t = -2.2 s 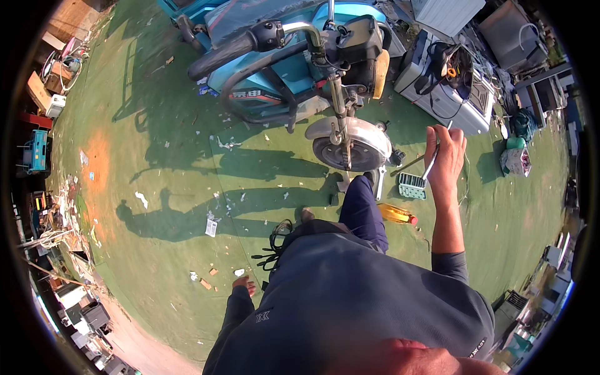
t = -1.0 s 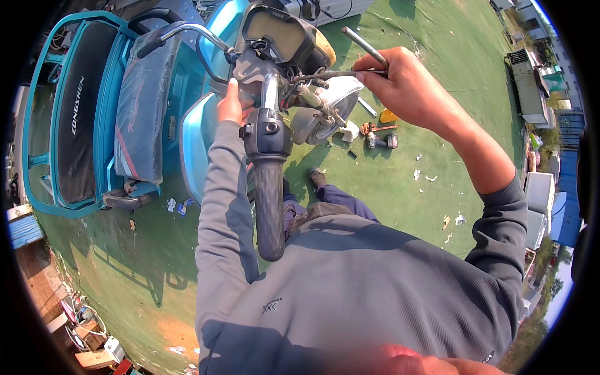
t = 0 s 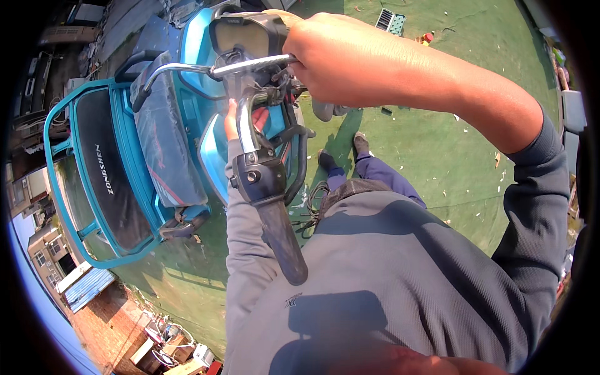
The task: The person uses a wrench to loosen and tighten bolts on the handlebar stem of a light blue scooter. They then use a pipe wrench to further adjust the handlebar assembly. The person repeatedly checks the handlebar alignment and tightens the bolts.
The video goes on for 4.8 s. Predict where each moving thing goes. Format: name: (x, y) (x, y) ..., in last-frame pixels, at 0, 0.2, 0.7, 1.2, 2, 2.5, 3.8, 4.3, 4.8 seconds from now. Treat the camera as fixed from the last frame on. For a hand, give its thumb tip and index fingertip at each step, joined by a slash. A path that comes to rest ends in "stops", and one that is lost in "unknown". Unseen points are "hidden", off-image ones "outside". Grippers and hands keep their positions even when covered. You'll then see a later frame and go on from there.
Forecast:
metal T-handle socket wrench: (277, 64) (318, 80) (321, 93) (343, 100) (325, 93) (311, 88) hidden (371, 147) (394, 140)
black plastic handlebar cover: (241, 86) (237, 87) (240, 89) (232, 90) (215, 90) (223, 93) hidden (361, 139) (382, 136)
chrome scooter handlebar and steering assembly: (244, 84) (244, 84) (244, 84) (244, 84) (244, 84) (244, 84) (244, 84) (244, 84) (226, 110)
left hand: (230, 101)/(248, 98) (223, 97)/(240, 94) (227, 85)/(240, 86) (227, 78)/(233, 86) (207, 81)/(218, 75) (215, 101)/(232, 101) (392, 159)/(393, 147) (328, 179)/(327, 164) (309, 264)/(290, 193)
right hand: (319, 80)/(322, 75) (340, 95)/(343, 98) (338, 120)/(336, 105) (353, 118)/(345, 114) (328, 106)/(322, 100) (317, 90)/(312, 96) (397, 125)/(389, 138) (388, 143)/(386, 148) (389, 136)/(395, 141)

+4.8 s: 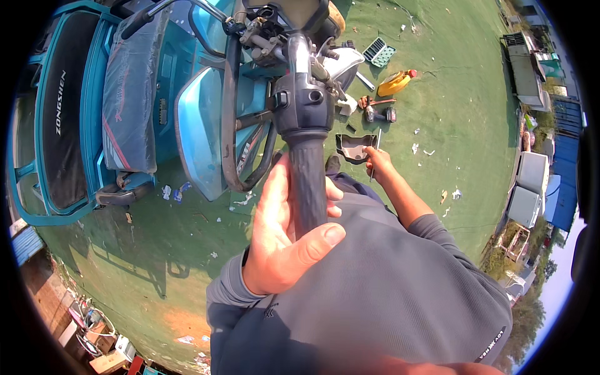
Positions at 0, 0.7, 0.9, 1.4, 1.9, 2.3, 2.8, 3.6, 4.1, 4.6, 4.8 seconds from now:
metal T-handle socket wrench: (377, 148) (360, 123) (366, 99) (369, 64) stops
black plastic handlebar cover: (354, 147) (350, 136) (356, 113) (368, 93) (347, 83) stops
chrome scooter handlebar and steering assembly: (263, 44) (218, 64) (220, 66) (188, 71) (201, 61) (223, 54) (248, 55) (254, 52) (222, 80) (241, 74) (251, 71)
left hand: (338, 230)/(309, 150) (221, 224)/(184, 250) (252, 184)/(185, 206) (195, 225)/(176, 263) (185, 226)/(190, 250) (201, 204)/(190, 220) (229, 202)/(222, 209) (234, 195)/(228, 204) (232, 160)/(198, 195) (278, 80)/(240, 121) (219, 182)/(194, 226)
right hand: (364, 148)/(368, 154) (371, 128)/(372, 128) (378, 106)/(380, 103) (369, 132)/(369, 134) (361, 180)/(362, 183) (372, 157)/(371, 160) (375, 175)/(375, 178) (384, 160)/(383, 162) (378, 125)/(379, 125) (365, 89)/(367, 88) (363, 93)/(362, 95)

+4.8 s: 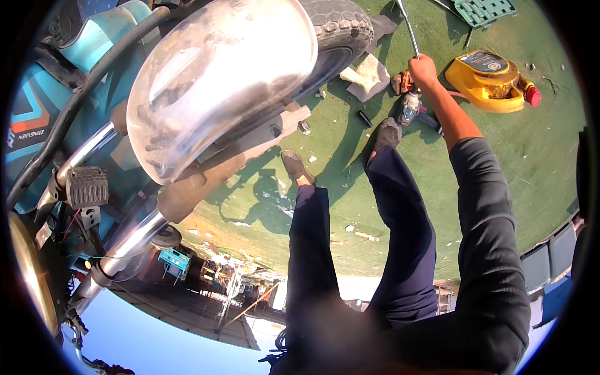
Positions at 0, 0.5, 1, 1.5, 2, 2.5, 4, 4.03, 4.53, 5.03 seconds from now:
silver adjustable wrench: (411, 33) (392, 298) (172, 340) (128, 320) (98, 312) (99, 302) (70, 287) (70, 287) (67, 293) (67, 280)
chrome scooter handlebar and steering assembly: (75, 333) (68, 276) (51, 294) (51, 294) (51, 294) (51, 294) (55, 263) stops
left hand: (99, 366)/(101, 360) (109, 357)/(105, 346) (153, 345)/(144, 334) (137, 305)/(142, 301) (129, 299)/(137, 296) (94, 269)/(98, 262) unknown
right hand: (414, 62)/(412, 64) (425, 206)/(411, 209) (196, 318)/(193, 311) (143, 309)/(139, 298) (89, 291)/(98, 279) (89, 275)/(96, 268) (71, 272)/(76, 262) (72, 272)/(76, 261) (76, 286)/(77, 268) (68, 264)/(71, 252)

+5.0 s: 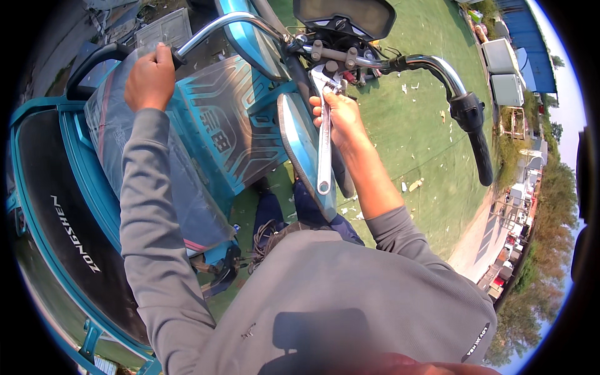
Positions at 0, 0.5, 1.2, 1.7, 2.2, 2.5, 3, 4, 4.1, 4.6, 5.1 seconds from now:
silver adjustable wrench: (324, 127) (312, 128) (314, 123) (310, 130) (312, 129) (310, 126) (314, 124) (320, 123) stops
left hand: (163, 45)/(163, 59) (160, 46)/(161, 60) (160, 45)/(161, 61) (160, 45)/(161, 60) (160, 46)/(161, 61) (159, 46)/(160, 61) (158, 46)/(160, 61) (153, 50)/(152, 59) (151, 51)/(150, 59) (144, 63)/(146, 69) (146, 60)/(148, 69)
right hand: (327, 90)/(318, 97) (329, 82)/(311, 90) (329, 79)/(312, 92) (328, 84)/(312, 89) (325, 85)/(313, 94) (328, 79)/(314, 90) (326, 81)/(312, 89) (325, 102)/(317, 110) (323, 101)/(316, 112) (322, 99)/(314, 116) (322, 115)/(312, 121)

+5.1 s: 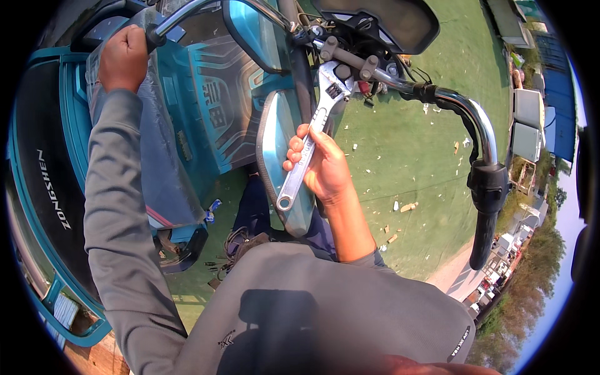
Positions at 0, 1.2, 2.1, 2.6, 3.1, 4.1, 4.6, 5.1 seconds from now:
silver adjustable wrench: (312, 136) (329, 135) (333, 149) (297, 131) (377, 159) (303, 128) (333, 144) (334, 140)
right hand: (317, 125)/(303, 130) (323, 163)/(322, 188) (331, 173)/(329, 196) (290, 139)/(273, 161) (375, 184)/(372, 201) (292, 141)/(279, 164) (329, 168)/(321, 185) (330, 171)/(325, 186)

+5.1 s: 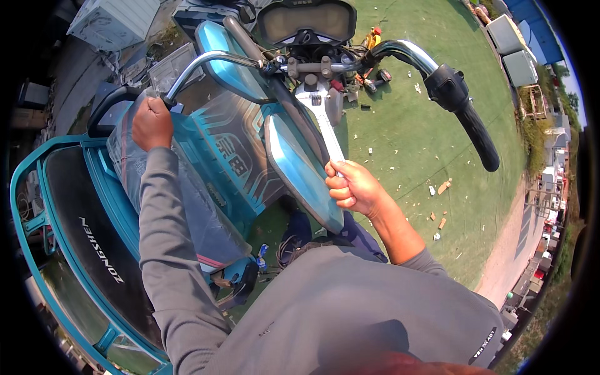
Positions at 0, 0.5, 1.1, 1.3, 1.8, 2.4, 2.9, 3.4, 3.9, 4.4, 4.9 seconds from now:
silver adjustable wrench: (327, 133) (325, 123) (348, 156) (335, 151) (317, 135) (310, 137) (293, 128) (359, 151) (405, 203) (418, 196) (420, 188)
left hand: (152, 98)/(155, 102) (153, 99)/(155, 102) (151, 98)/(156, 101) (148, 83)/(154, 87) (150, 101)/(157, 106) (150, 96)/(152, 102) (151, 95)/(153, 101) (202, 91)/(194, 82) (311, 81)/(298, 78) (302, 80)/(290, 82) (307, 77)/(296, 78)
right hand: (335, 159)/(335, 173) (331, 150)/(331, 165) (358, 186)/(364, 202) (342, 184)/(346, 202) (318, 168)/(315, 187) (307, 161)/(302, 180) (283, 147)/(273, 164) (374, 180)/(372, 194) (405, 221)/(400, 229) (418, 211)/(414, 218) (421, 203)/(418, 209)

